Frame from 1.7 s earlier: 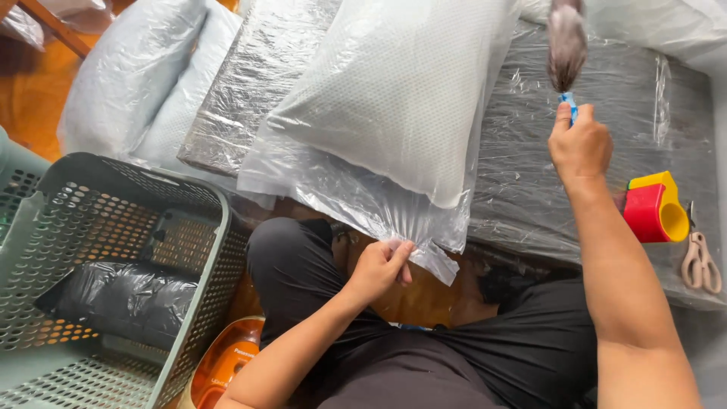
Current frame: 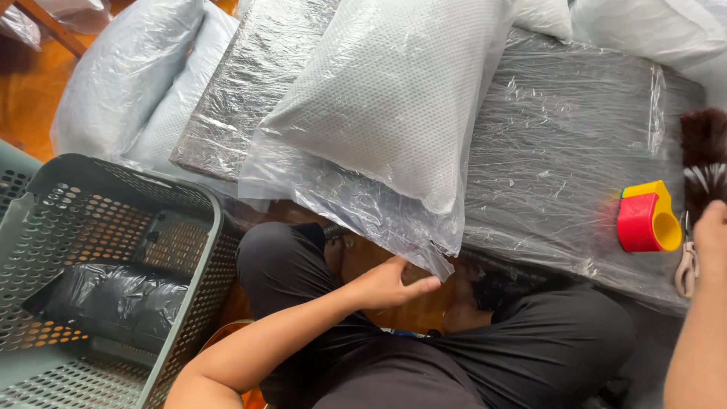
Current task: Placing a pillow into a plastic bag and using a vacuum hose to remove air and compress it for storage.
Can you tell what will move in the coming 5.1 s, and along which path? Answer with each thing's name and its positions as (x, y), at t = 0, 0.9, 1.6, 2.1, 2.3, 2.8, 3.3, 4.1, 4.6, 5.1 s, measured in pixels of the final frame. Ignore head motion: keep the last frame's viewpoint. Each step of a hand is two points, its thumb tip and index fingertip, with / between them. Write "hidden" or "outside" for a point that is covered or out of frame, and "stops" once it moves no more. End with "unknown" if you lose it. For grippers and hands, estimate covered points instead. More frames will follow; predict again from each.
brown feather duster with blue handle: (707, 165) (696, 186) stops
white pillow in clear plastic bag: (381, 102) (367, 121) (373, 124) (384, 114) (397, 116) (391, 133) (376, 139) (365, 129) (359, 130) (367, 132)
grey vacuum hose with nozzle: hidden hidden hidden hidden hidden hidden hidden (534, 276) (470, 288) (458, 284)
left hand: (432, 286)/(425, 268) (398, 231)/(403, 228) (384, 233)/(384, 231) (426, 252)/(429, 254) (439, 254)/(441, 265) (431, 257)/(433, 270) (409, 267)/(412, 262) (405, 237)/(410, 232) (418, 235)/(418, 235) (423, 229)/(418, 232)
right hand: (724, 203)/(707, 216) (454, 222)/(458, 214) (461, 236)/(458, 236) (574, 247)/(573, 243) (648, 263)/(654, 258) (500, 266)/(486, 269) (458, 253)/(475, 262) (505, 292)/(520, 273) (463, 307)/(470, 276) (455, 309)/(458, 273)

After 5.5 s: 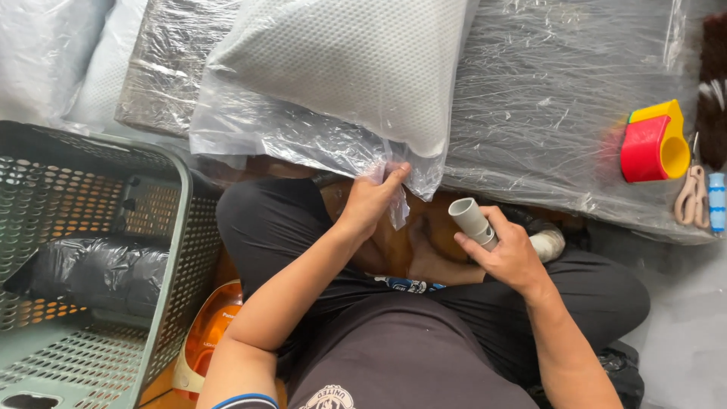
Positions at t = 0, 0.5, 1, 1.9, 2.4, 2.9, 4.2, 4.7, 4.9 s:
white pillow in clear plastic bag: (338, 68) (347, 66) (346, 70) (340, 67) (350, 57) (343, 62) stops
grey vacuum hose with nozzle: (477, 225) (453, 170) (475, 168) (475, 170) (477, 175) (482, 172) (447, 188) stops
left hand: (410, 168)/(409, 173) (426, 182)/(418, 175) (426, 185)/(419, 179) (435, 234)/(402, 239) (442, 168)/(432, 169) (441, 157)/(439, 157) (416, 171)/(416, 176) (412, 173)/(414, 189) (410, 170)/(414, 186)
right hand: (453, 244)/(467, 218) (432, 184)/(456, 172) (451, 175)/(470, 167) (448, 175)/(472, 167) (449, 183)/(476, 171) (469, 173)/(486, 151) (447, 188)/(452, 161) (442, 185)/(457, 158) (433, 188)/(451, 165)

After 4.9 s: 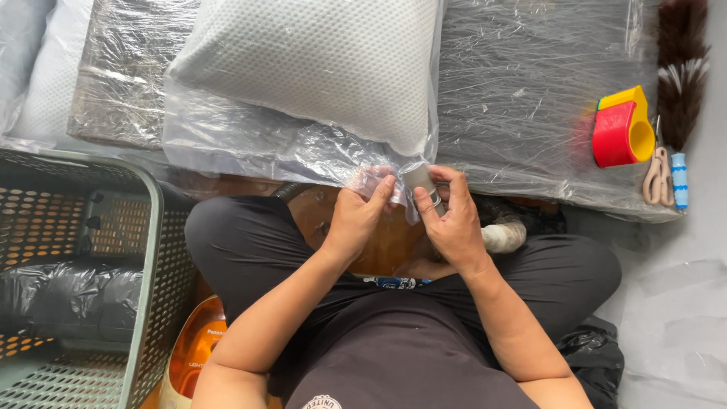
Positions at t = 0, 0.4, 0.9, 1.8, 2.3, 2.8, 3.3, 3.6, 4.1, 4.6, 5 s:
grey vacuum hose with nozzle: (425, 191) (424, 192) (422, 191) (425, 196) (422, 189) (419, 193) (420, 188) (419, 189) (412, 187) stops
left hand: (391, 174)/(396, 190) (399, 178)/(399, 180) (396, 181)/(400, 179) (412, 179)/(403, 175) (415, 182)/(407, 179) (413, 175)/(430, 174) (410, 164)/(414, 167) (410, 164)/(406, 165) (400, 182)/(404, 170) (401, 188)/(409, 182) (409, 175)/(395, 175)
right hand: (415, 190)/(431, 165) (413, 191)/(426, 179) (412, 187)/(421, 167) (414, 186)/(428, 173) (414, 184)/(430, 165) (425, 175)/(434, 166) (425, 169)/(433, 167) (429, 176)/(439, 166) (422, 189)/(425, 176) (424, 199)/(428, 198) (419, 204)/(424, 197)

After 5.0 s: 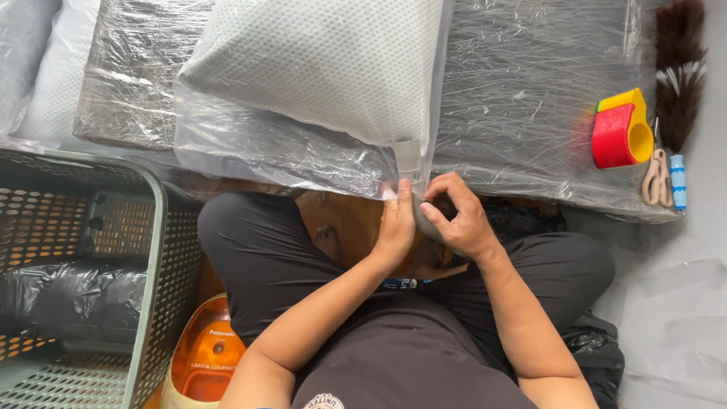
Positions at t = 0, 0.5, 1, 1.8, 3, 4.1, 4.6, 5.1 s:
white pillow in clear plastic bag: (316, 70) (324, 60) (329, 59) (340, 74) (250, 146) (342, 60) (323, 50) (321, 53)
grey vacuum hose with nozzle: (413, 184) (415, 182) (417, 176) (423, 178) (388, 231) (412, 177) (405, 183) (402, 184)
left hand: (412, 174)/(397, 176) (413, 180)/(429, 186) (415, 178)/(410, 173) (302, 222)/(305, 208) outside (197, 199)/(178, 208) outside (375, 2)/outside
right hand: (421, 203)/(426, 196) (406, 144)/(403, 164) (399, 161)/(403, 152) (409, 146)/(407, 139) (391, 191)/(381, 179) (397, 151)/(398, 152) (385, 159)/(386, 152) (383, 156)/(383, 152)

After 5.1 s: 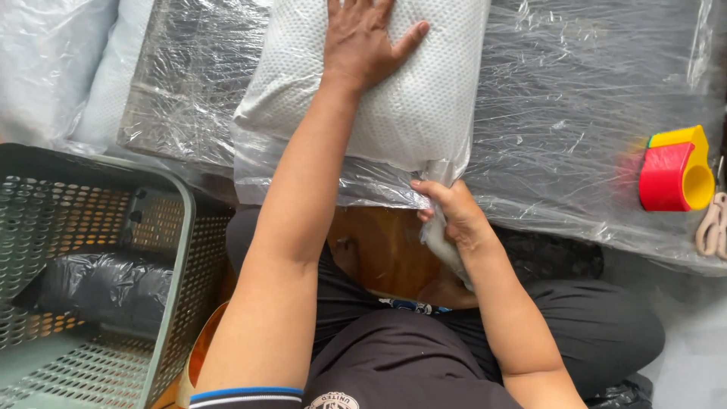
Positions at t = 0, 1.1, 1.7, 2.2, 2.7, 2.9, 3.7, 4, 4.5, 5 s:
white pillow in clear plastic bag: (366, 77) (364, 68) (362, 76) (373, 79) (366, 82) (373, 82) (374, 82) (372, 80) (395, 89) (394, 85)
left hand: (428, 27)/outside (424, 33)/outside (420, 30)/outside (215, 43)/(226, 53) outside/(257, 8) (320, 8)/(281, 7) (325, 13)/(287, 7) (328, 16)/(290, 8) (358, 22)/(320, 9) (357, 24)/(320, 12)
right hand: (419, 185)/(420, 179) (418, 188)/(420, 183) (419, 188)/(420, 182) (420, 192)/(420, 187) (418, 193)/(418, 187) (419, 193)/(419, 185) (417, 192)/(417, 186) (417, 194)/(418, 190) (428, 204)/(431, 200) (429, 202)/(432, 201)

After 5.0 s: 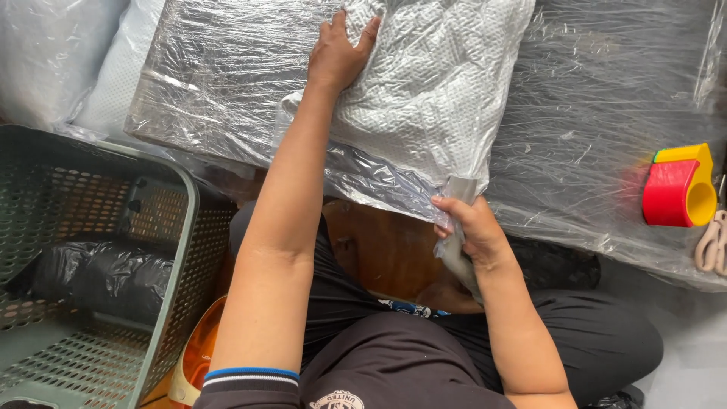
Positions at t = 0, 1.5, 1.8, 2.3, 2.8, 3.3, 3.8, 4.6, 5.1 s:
white pillow in clear plastic bag: (411, 85) (415, 85) (413, 85) (415, 84) (421, 89) (420, 91) (418, 89) (430, 69) (423, 69)
grey vacuum hose with nozzle: (454, 223) (454, 224) (453, 225) (456, 223) (481, 223) (477, 222) (474, 225) stops
left hand: (377, 24)/(340, 11) (378, 28)/(342, 13) (378, 28)/(342, 15) (417, 22)/(365, 0) (420, 28)/(366, 14) (422, 27)/(369, 12) (421, 29)/(370, 6) (490, 19)/outside (484, 20)/outside
right hand: (440, 202)/(443, 202) (437, 203)/(439, 200) (437, 202)/(438, 200) (440, 201)/(441, 199) (460, 203)/(460, 200) (456, 202)/(454, 199) (452, 205)/(454, 201) (452, 211)/(454, 209) (452, 208)/(457, 208)

